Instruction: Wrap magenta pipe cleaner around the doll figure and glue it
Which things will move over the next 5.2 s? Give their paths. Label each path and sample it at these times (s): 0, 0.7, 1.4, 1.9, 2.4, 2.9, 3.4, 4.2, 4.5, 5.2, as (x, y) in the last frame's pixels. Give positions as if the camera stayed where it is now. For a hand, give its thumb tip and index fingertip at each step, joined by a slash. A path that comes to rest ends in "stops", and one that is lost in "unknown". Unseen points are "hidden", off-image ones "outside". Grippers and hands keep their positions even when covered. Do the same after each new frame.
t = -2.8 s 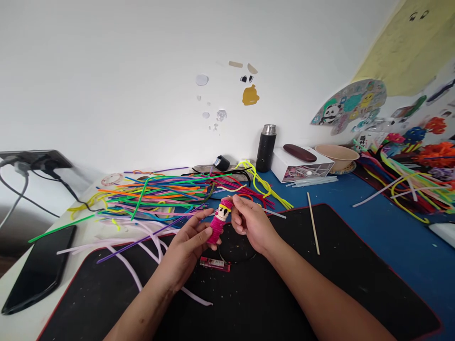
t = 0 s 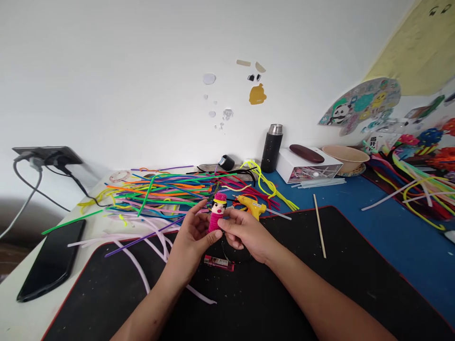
magenta pipe cleaner doll: (217, 213) (224, 213) (219, 213) (208, 207) (205, 207) (207, 209) (212, 210) stops
left hand: (222, 228)/(208, 200) (220, 225)/(219, 210) (222, 228)/(216, 211) (213, 219)/(208, 207) (209, 217)/(206, 205) (210, 217)/(207, 207) (217, 222)/(209, 206) stops
right hand: (217, 219)/(213, 217) (221, 217)/(217, 216) (215, 223)/(216, 224) (220, 215)/(216, 214) (227, 208)/(230, 221) (218, 219)/(221, 227) (215, 221)/(227, 222) (216, 224)/(219, 228) (218, 226)/(222, 230) (226, 210)/(240, 225)

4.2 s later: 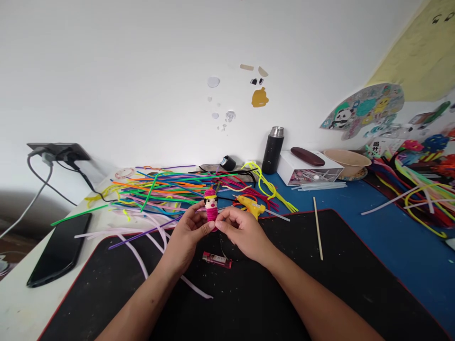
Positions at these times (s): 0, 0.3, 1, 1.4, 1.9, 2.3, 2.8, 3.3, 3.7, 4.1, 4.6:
magenta pipe cleaner doll: (211, 208) (211, 209) (211, 209) (213, 209) (227, 218) (228, 219) (227, 220) stops
left hand: (216, 221)/(207, 204) (216, 220)/(207, 204) (216, 219)/(207, 203) (216, 218)/(209, 202) (227, 230)/(221, 209) (227, 231)/(222, 209) (224, 230)/(219, 206) (223, 230)/(218, 205) (215, 227)/(215, 203) (213, 227)/(219, 204) (213, 228)/(220, 205)
right hand: (214, 221)/(217, 226) (217, 223)/(221, 227) (225, 208)/(238, 224) (225, 208)/(226, 206) (237, 194)/(228, 195) (236, 195)/(225, 201) (234, 197)/(225, 200) (234, 197)/(224, 200) (238, 194)/(227, 200) (233, 197)/(225, 202) (234, 197)/(222, 205)

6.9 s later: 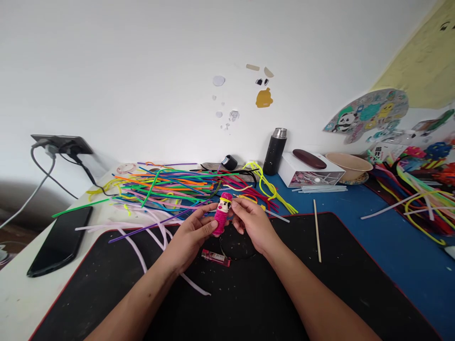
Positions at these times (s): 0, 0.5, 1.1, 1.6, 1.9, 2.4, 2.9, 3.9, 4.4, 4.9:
magenta pipe cleaner doll: (222, 214) (220, 213) (215, 208) (212, 207) (215, 210) (217, 215) (217, 216) (218, 217) (219, 216) (217, 212)
long wavy neon yellow pipe cleaner: hidden hidden hidden hidden hidden (274, 190) (274, 190) (275, 191) (273, 186) (290, 182)
left hand: (220, 221)/(220, 206) (218, 219)/(218, 205) (214, 213)/(212, 201) (211, 211)/(210, 201) (213, 214)/(212, 205) (213, 218)/(213, 209) (215, 218)/(214, 210) (215, 219)/(214, 211) (216, 218)/(216, 209) (217, 217)/(215, 206)
right hand: (229, 201)/(227, 208) (230, 200)/(228, 208) (260, 178)/(254, 184) (264, 166)/(265, 168) (257, 171)/(257, 175) (278, 181)/(278, 185) (277, 183)/(277, 189) (282, 194)/(279, 193) (280, 191)/(278, 192) (294, 185)/(296, 191)

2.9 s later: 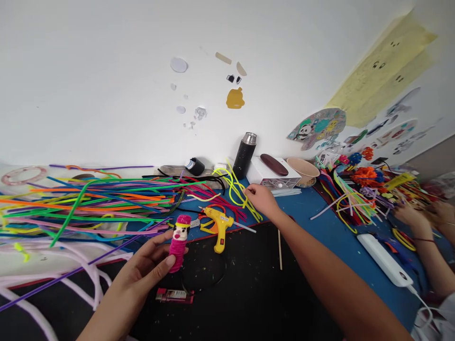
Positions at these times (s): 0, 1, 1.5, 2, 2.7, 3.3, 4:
magenta pipe cleaner doll: (178, 243) (180, 244) (180, 244) (177, 243) (172, 250) (167, 247) (154, 235)
long wavy neon yellow pipe cleaner: (243, 197) (243, 197) (241, 193) (258, 192) (205, 260) (193, 268) (199, 265)
left hand: (174, 252)/(175, 232) (175, 254)/(175, 234) (176, 253)/(177, 232) (176, 255)/(176, 231) (175, 268)/(182, 249) (171, 264)/(176, 248) (156, 249)/(160, 235)
right hand: (245, 190)/(246, 196) (250, 201)/(247, 199) (248, 198)/(247, 199) (261, 196)/(263, 201) (200, 262)/(211, 264) (185, 281)/(190, 286) (203, 281)/(199, 295)

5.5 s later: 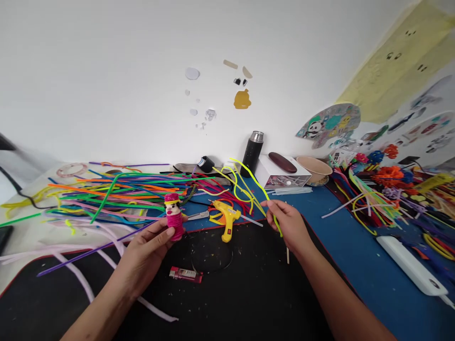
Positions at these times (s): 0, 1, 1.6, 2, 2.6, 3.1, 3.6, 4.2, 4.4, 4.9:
magenta pipe cleaner doll: (173, 217) (180, 223) (184, 226) stops
long wavy neon yellow pipe cleaner: (262, 189) (250, 190) hidden hidden hidden hidden hidden (242, 185) stops
straight neon yellow pipe cleaner: hidden hidden (243, 185) (247, 172) (249, 182) (228, 194) stops
left hand: (177, 226)/(179, 218) (180, 232)/(181, 224) (183, 234)/(186, 227) (184, 237)/(188, 229) stops
right hand: (266, 199)/(261, 206) (253, 192)/(249, 192) (241, 187)/(243, 188) (246, 174)/(244, 181) (246, 180)/(245, 189) (247, 186)/(245, 193) (238, 204)/(241, 209) stops

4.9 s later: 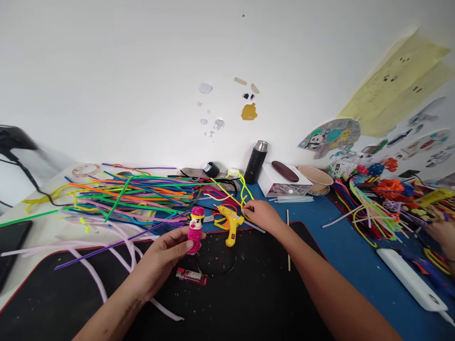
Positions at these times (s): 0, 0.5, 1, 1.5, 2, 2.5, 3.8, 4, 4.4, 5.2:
magenta pipe cleaner doll: (195, 230) (195, 230) (194, 229) (194, 230) (186, 223) (170, 216) (179, 220) (178, 219) (178, 219) (195, 227)
short golden yellow pipe cleaner: (242, 204) (240, 201) (251, 207) (266, 203) (225, 215) (183, 238) (199, 245) (201, 238) (202, 232) (199, 233)
left hand: (196, 241)/(198, 233) (196, 240)/(199, 233) (196, 239)/(198, 233) (196, 241)/(198, 233) (188, 234)/(191, 225) (172, 226)/(180, 217) (182, 230)/(185, 224) (180, 228)/(183, 223) (182, 227)/(180, 223) (198, 239)/(198, 229)
right hand: (243, 210)/(244, 214) (243, 209)/(243, 211) (250, 212)/(253, 214) (264, 197)/(268, 201) (224, 225)/(229, 227) (189, 242)/(195, 245) (194, 250)/(193, 244) (201, 239)/(197, 242) (204, 234)/(202, 241) (202, 234)/(201, 242)

